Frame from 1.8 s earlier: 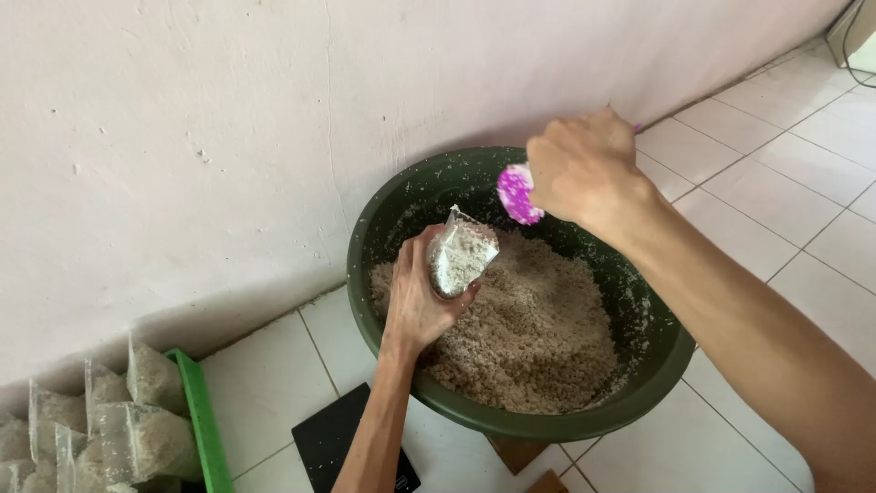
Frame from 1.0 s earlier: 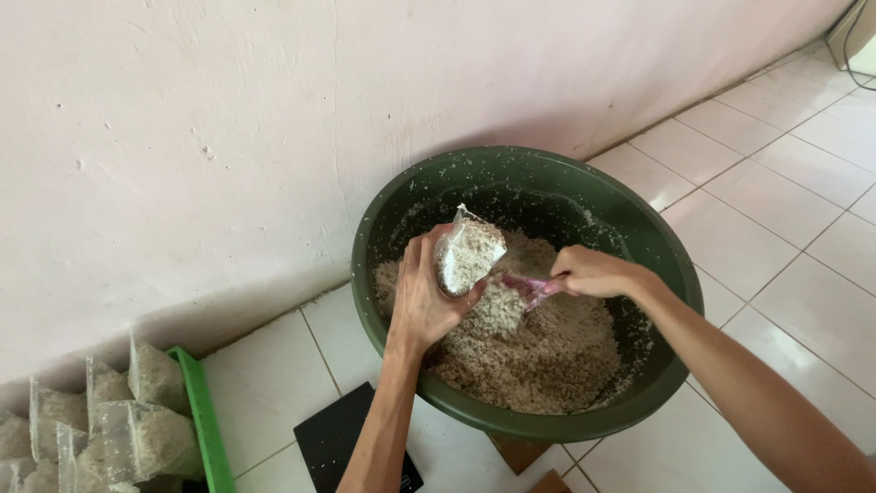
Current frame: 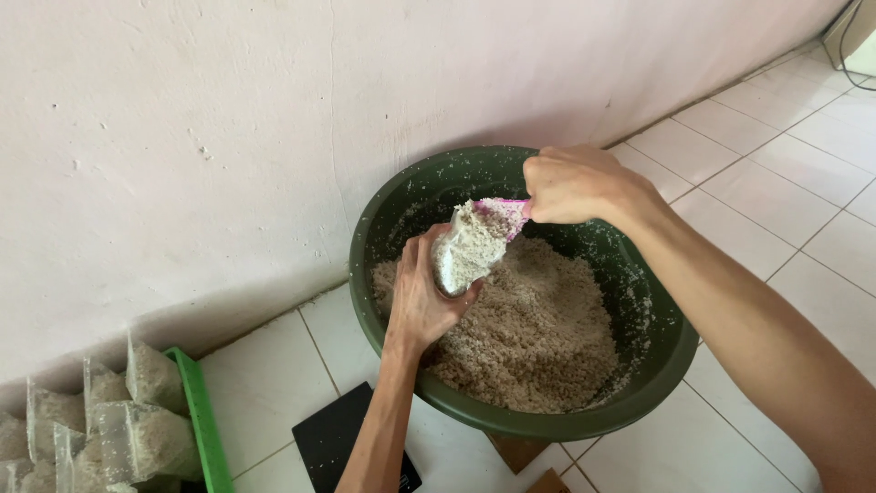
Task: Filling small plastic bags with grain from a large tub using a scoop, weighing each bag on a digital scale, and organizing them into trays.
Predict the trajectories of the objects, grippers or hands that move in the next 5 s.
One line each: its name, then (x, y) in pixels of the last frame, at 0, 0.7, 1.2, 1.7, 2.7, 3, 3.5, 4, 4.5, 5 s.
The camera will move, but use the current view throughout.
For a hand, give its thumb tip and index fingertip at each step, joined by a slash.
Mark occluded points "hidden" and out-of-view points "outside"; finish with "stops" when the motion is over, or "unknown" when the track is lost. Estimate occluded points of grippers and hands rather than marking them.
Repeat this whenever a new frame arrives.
clear plastic bag of grain: (465, 257) (465, 254) (465, 254) (465, 255) (461, 253) (461, 250) (459, 251) (443, 234) (472, 198) (466, 209)
purple plastic scoop: (505, 215) (542, 254) (537, 288) stops
left hand: (480, 284)/(450, 230) (478, 284)/(448, 228) (477, 285)/(448, 227) (477, 286)/(449, 228) (476, 284)/(447, 226) (476, 281)/(447, 225) (473, 282)/(445, 226) (457, 263)/(422, 210) (515, 209)/(450, 137) (518, 220)/(450, 144)
right hand: (548, 200)/(562, 214) (581, 237)/(582, 234) (530, 216)/(467, 177) (527, 236)/(462, 205) (525, 249)/(488, 228) (533, 251)/(500, 240) (529, 243)/(513, 261) (516, 270)/(496, 265) (457, 299)/(447, 224) (461, 282)/(465, 218)

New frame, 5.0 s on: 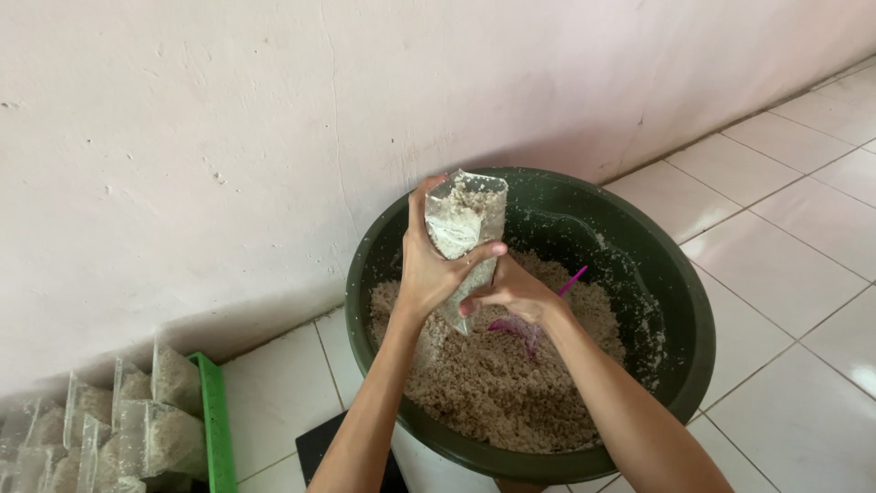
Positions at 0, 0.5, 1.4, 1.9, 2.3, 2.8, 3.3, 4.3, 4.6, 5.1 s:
clear plastic bag of grain: (465, 236) (503, 226) (523, 225) (520, 228) (520, 229) (521, 226) (524, 225) (529, 220) stops
left hand: (507, 249)/(441, 174) (481, 296)/(441, 230) (462, 291)/(470, 251) (459, 290)/(469, 279) (472, 294)/(484, 270) (471, 283)/(477, 250) (466, 284)/(479, 256) (478, 286)/(486, 266) (472, 281)/(480, 257) (468, 277)/(474, 264)
right hand: (464, 307)/(472, 241) (508, 239)/(518, 190) (517, 224)/(538, 191) (511, 226)/(534, 194) (513, 227)/(534, 192) (514, 224)/(534, 193) (520, 220)/(538, 191) (525, 217)/(544, 185) stops

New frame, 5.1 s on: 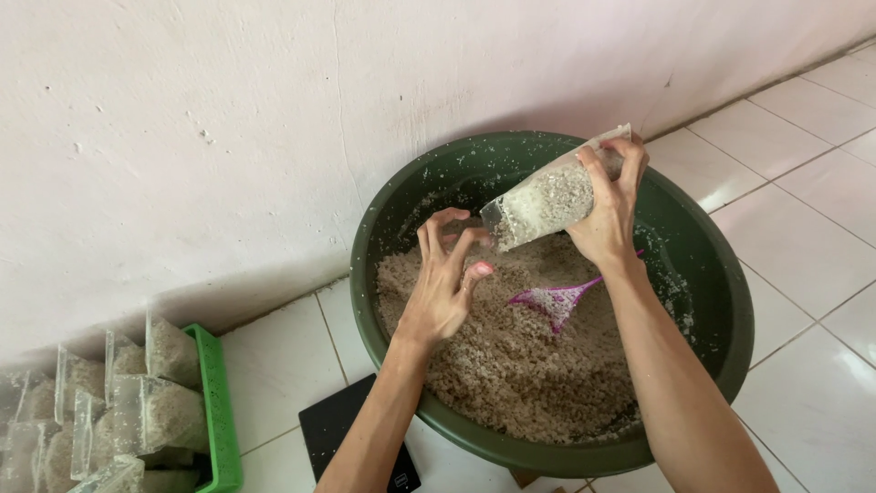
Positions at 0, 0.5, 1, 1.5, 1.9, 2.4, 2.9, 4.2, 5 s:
clear plastic bag of grain: (553, 196) (549, 197) (552, 196) (545, 197) (535, 200) (537, 199) (542, 200) stops
left hand: (490, 263)/(492, 245) (493, 266)/(504, 248) (515, 281)/(514, 246) (513, 271)/(495, 213) (485, 262)/(488, 218) (508, 286)/(504, 255) (527, 294)/(513, 254) (468, 276)/(500, 247) (469, 278)/(505, 241)
right hand: (546, 192)/(574, 158) (543, 196)/(569, 160) (548, 197)/(570, 158) (540, 200)/(562, 161) (533, 203)/(545, 163) (535, 202)/(554, 161) (536, 209)/(558, 160) (541, 199)/(563, 160) (535, 200)/(560, 163)

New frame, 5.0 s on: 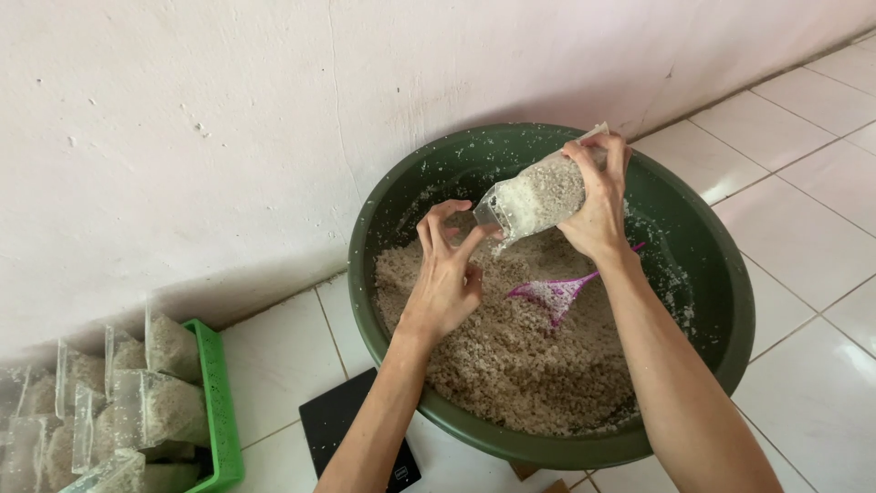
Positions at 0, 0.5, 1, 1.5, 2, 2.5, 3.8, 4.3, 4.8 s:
clear plastic bag of grain: (542, 192) (541, 193) (544, 192) (543, 192) (541, 191) (548, 192) (540, 167) (487, 189) (478, 208)
left hand: (464, 273)/(500, 235) (460, 275)/(500, 246) (484, 244)/(471, 257) (479, 268)/(506, 239) (480, 271)/(500, 254) (504, 262)/(486, 269) (493, 248)/(480, 206) (474, 247)/(440, 192) (434, 242)/(437, 177)
right hand: (532, 194)/(557, 156) (532, 195)/(556, 156) (539, 192)/(563, 153) (534, 192)/(560, 152) (531, 192)/(559, 153) (542, 191)/(564, 153) (486, 202)/(545, 165) (461, 277)/(484, 176) (458, 299)/(456, 214)

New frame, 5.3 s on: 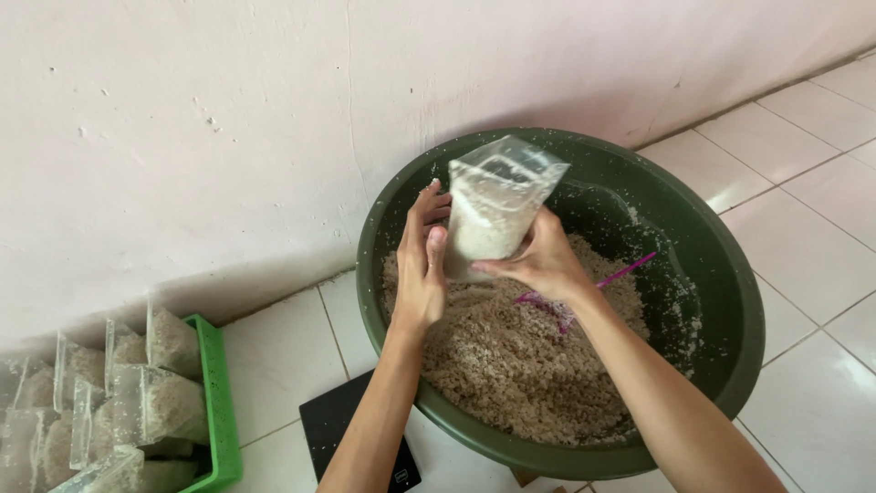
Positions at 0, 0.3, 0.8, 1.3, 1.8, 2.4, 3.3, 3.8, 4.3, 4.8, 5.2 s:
clear plastic bag of grain: (495, 207) (485, 228) (479, 216) (522, 201) (550, 187) (354, 341) (327, 458) (321, 469) (324, 465) (329, 463) (331, 463)
left hand: (438, 225)/(439, 184) (463, 229)/(458, 195) (457, 231)/(436, 189) (458, 236)/(474, 224) (488, 272)/(467, 234) (235, 472)/(237, 433) outside/(287, 486) outside/(293, 487) outside/(285, 488) stops
right hand: (478, 272)/(492, 201) (466, 302)/(469, 222) (464, 280)/(480, 214) (480, 250)/(516, 187) (488, 213)/(556, 179) (404, 368)/(326, 344) outside/(335, 435) outside/(329, 434) (349, 488)/(343, 425) (359, 484)/(345, 431) (361, 484)/(347, 433)

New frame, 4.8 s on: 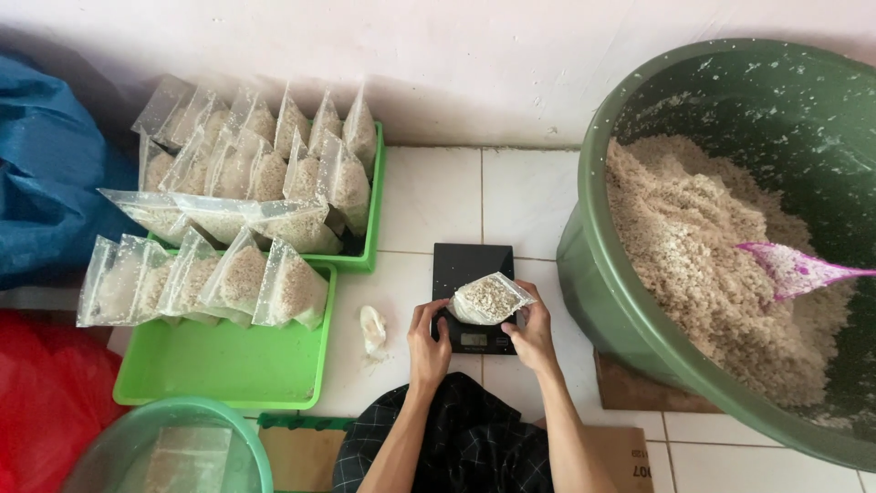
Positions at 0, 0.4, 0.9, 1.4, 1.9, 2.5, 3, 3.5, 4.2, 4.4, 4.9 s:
purple plastic scoop: (801, 270) (801, 270) (801, 270) (801, 270) (801, 270) (836, 252) (826, 261) (763, 245) (548, 282) (541, 284) (534, 285)
left hand: (441, 321)/(450, 302) (441, 322)/(451, 304) (434, 317)/(429, 309) (773, 232)/(744, 250) (827, 222)/(814, 210) (836, 243)/(805, 227) (740, 230)/(745, 191) (462, 327)/(444, 307) (477, 348)/(478, 320) (478, 349)/(482, 320) (481, 351)/(490, 323)
right hand: (496, 330)/(505, 283) (498, 332)/(505, 286) (538, 332)/(540, 296) (839, 251)/(842, 241) (850, 254)/(864, 225) outside outside (834, 259)/(841, 246) (605, 279)/(599, 276) (592, 281)/(586, 281) (575, 279)/(571, 280)

